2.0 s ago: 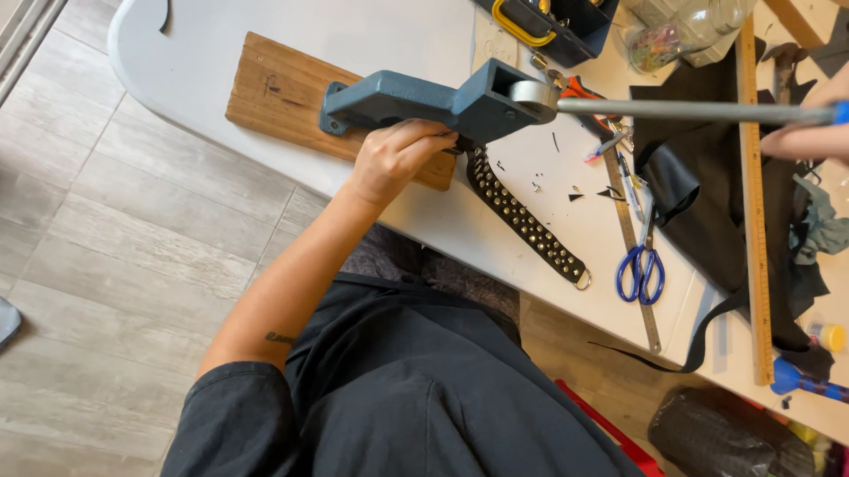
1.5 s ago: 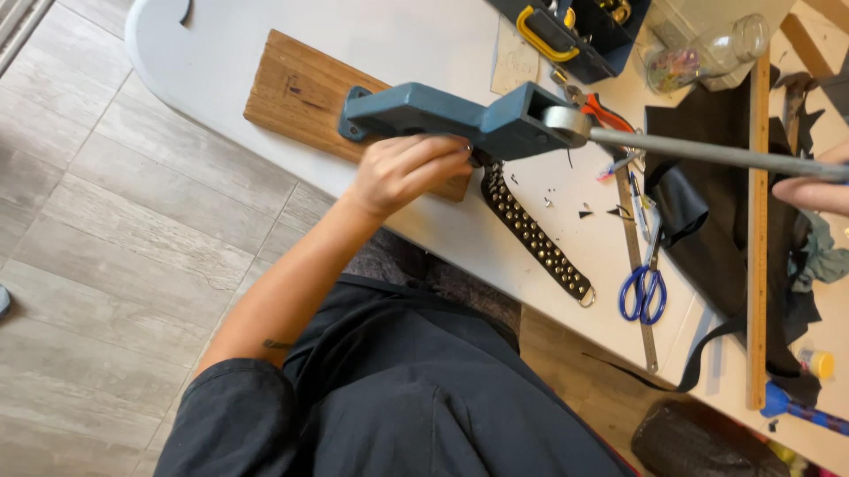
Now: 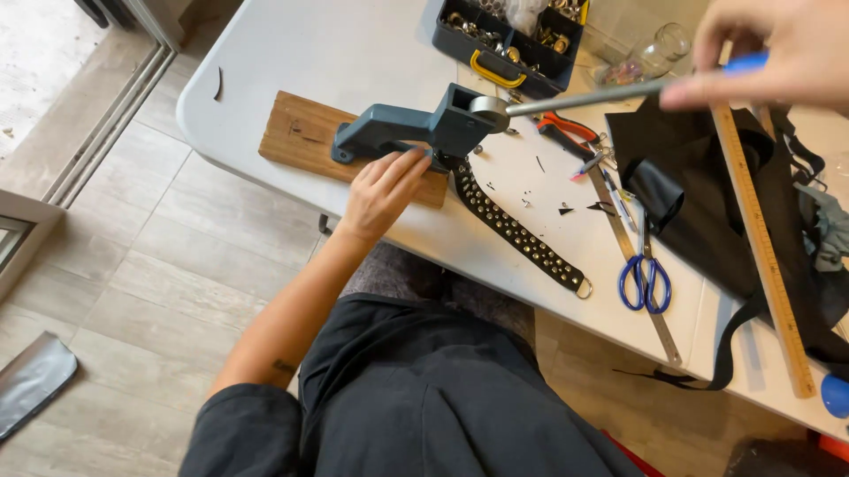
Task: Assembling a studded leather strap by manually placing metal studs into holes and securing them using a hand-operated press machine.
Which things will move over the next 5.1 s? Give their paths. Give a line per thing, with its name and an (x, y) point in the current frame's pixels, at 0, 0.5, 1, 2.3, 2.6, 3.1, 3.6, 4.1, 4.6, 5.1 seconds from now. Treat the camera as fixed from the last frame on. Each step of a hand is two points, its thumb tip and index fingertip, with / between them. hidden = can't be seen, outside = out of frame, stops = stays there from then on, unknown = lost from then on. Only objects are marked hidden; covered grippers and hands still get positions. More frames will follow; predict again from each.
black studded leather strap: (505, 228) (513, 224) (501, 211) (553, 286) (530, 249) (554, 247) (561, 259) (568, 275) (567, 272) (542, 257)
hand press's metal lever with blue grip: (634, 90) (525, 80) (424, 70) stops
left hand: (424, 175)/(428, 159) (444, 162)/(440, 157) (438, 185)/(443, 187) (497, 248)/(491, 274) (418, 225)/(430, 239) (424, 244)/(435, 260) (444, 283)/(448, 271) (441, 284)/(472, 259) (441, 294)/(467, 268) (435, 293)/(450, 263)

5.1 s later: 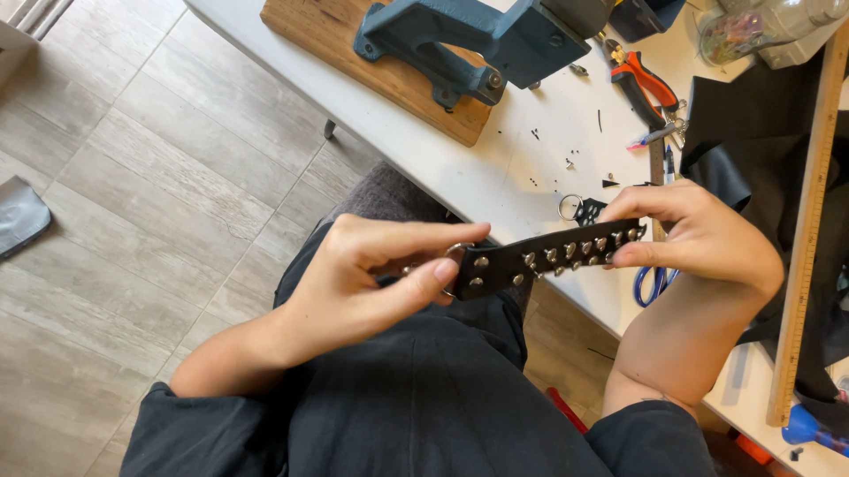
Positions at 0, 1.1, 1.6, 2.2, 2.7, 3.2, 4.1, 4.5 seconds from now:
black studded leather strap: (590, 246) (512, 191) (579, 201) (643, 234) (532, 151) (439, 210) (468, 190) (462, 181)
left hand: (452, 267)/(480, 233) (363, 180)/(369, 154) (394, 246)/(418, 235) (470, 285)/(466, 286) (330, 175)/(326, 175) (293, 208)/(288, 206) (504, 130)/(503, 135) (487, 119)/(488, 124)
right hand: (617, 260)/(601, 231) (612, 224)/(607, 200) (693, 176)/(718, 168) (822, 186)/(809, 185) (696, 151)/(705, 115) (561, 194)/(555, 176) (497, 102)/(515, 61) (489, 91)/(506, 87)

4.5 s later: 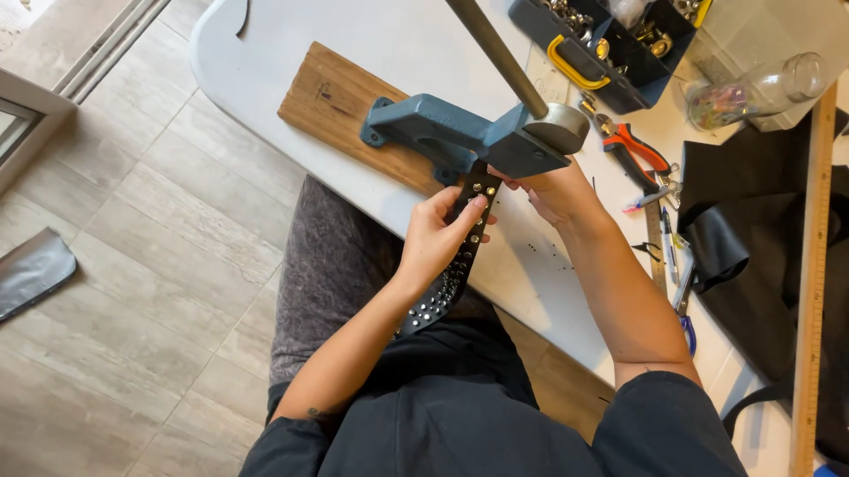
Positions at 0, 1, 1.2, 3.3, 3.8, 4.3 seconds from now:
black studded leather strap: (463, 252) (456, 242) (449, 245) stops
hand press's metal lever with blue grip: (487, 40) (487, 40) (487, 40) hidden hidden (758, 203)
left hand: (484, 199)/(485, 202) (477, 160)/(475, 193) (481, 159)/(475, 188) (475, 156)/(465, 189) (472, 154)/(438, 186) (368, 68)/(348, 59)
right hand: (486, 168)/(502, 165) (502, 159)/(508, 143) (501, 155)/(505, 133) unknown

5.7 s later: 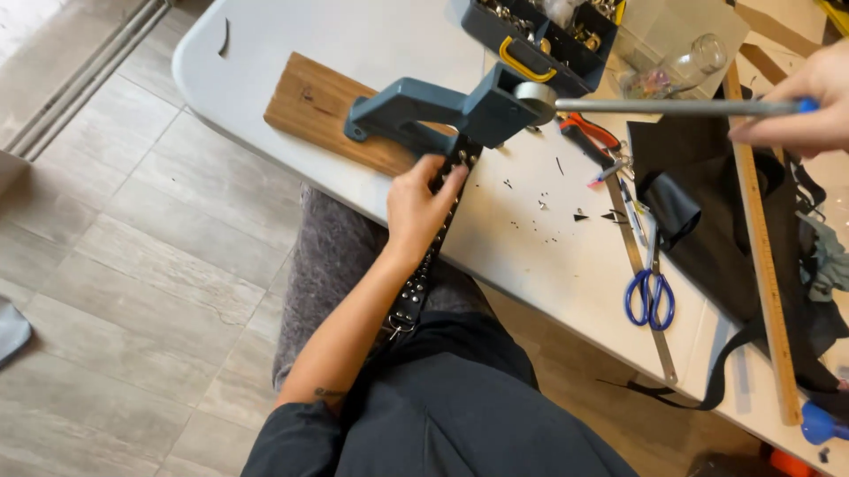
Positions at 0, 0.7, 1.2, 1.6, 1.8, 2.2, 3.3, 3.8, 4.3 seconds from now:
black studded leather strap: (435, 241) (436, 226) (439, 229) (436, 219) (436, 219) (436, 219) (442, 237) (454, 220) (445, 211)
hand press's metal lever with blue grip: (683, 107) hidden hidden (704, 176) (688, 204) (635, 204) hidden hidden (689, 148)
left hand: (464, 173)/(448, 175) (458, 150)/(450, 136) (459, 147)/(452, 135) (315, 44)/outside (307, 44)/(309, 41) (291, 38)/(285, 54) (455, 169)/(452, 157) (459, 168)/(459, 156) (312, 36)/(304, 17)

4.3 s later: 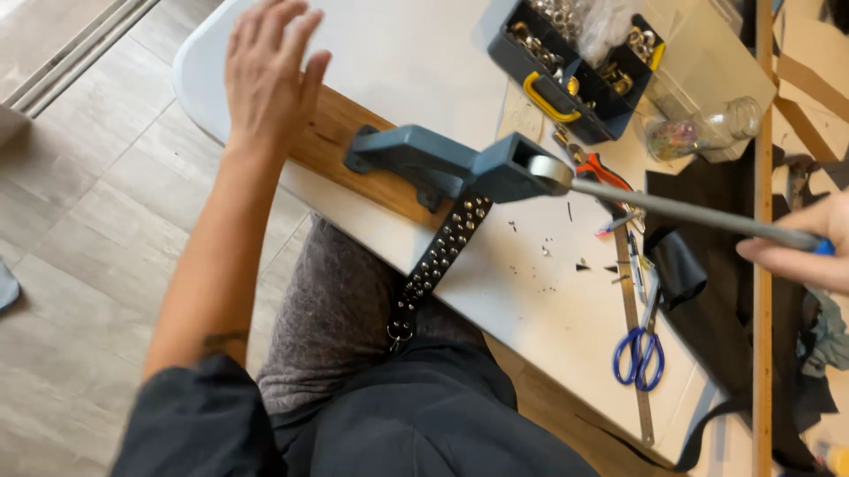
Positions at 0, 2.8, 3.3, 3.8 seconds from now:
black studded leather strap: (442, 252) (464, 248) (460, 248) (437, 262)
hand press's metal lever with blue grip: (700, 216) hidden hidden (708, 243)
left hand: (323, 61)/(318, 38) (459, 218)/(459, 196) (459, 222)/(458, 200) (362, 108)/(346, 95)

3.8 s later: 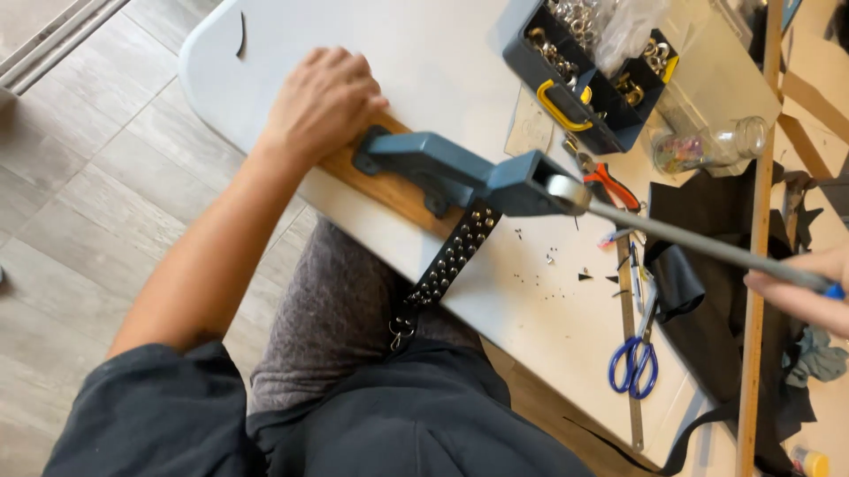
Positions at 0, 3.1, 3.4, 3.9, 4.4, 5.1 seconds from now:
hand press's metal lever with blue grip: (714, 248) hidden (673, 237) (603, 259) (635, 233) (729, 215)
left hand: (381, 94)/(365, 79) (442, 203)/(430, 195) (367, 94)/(348, 93) (357, 102)/(346, 95) (465, 228)/(442, 200) (474, 211)/(474, 205)

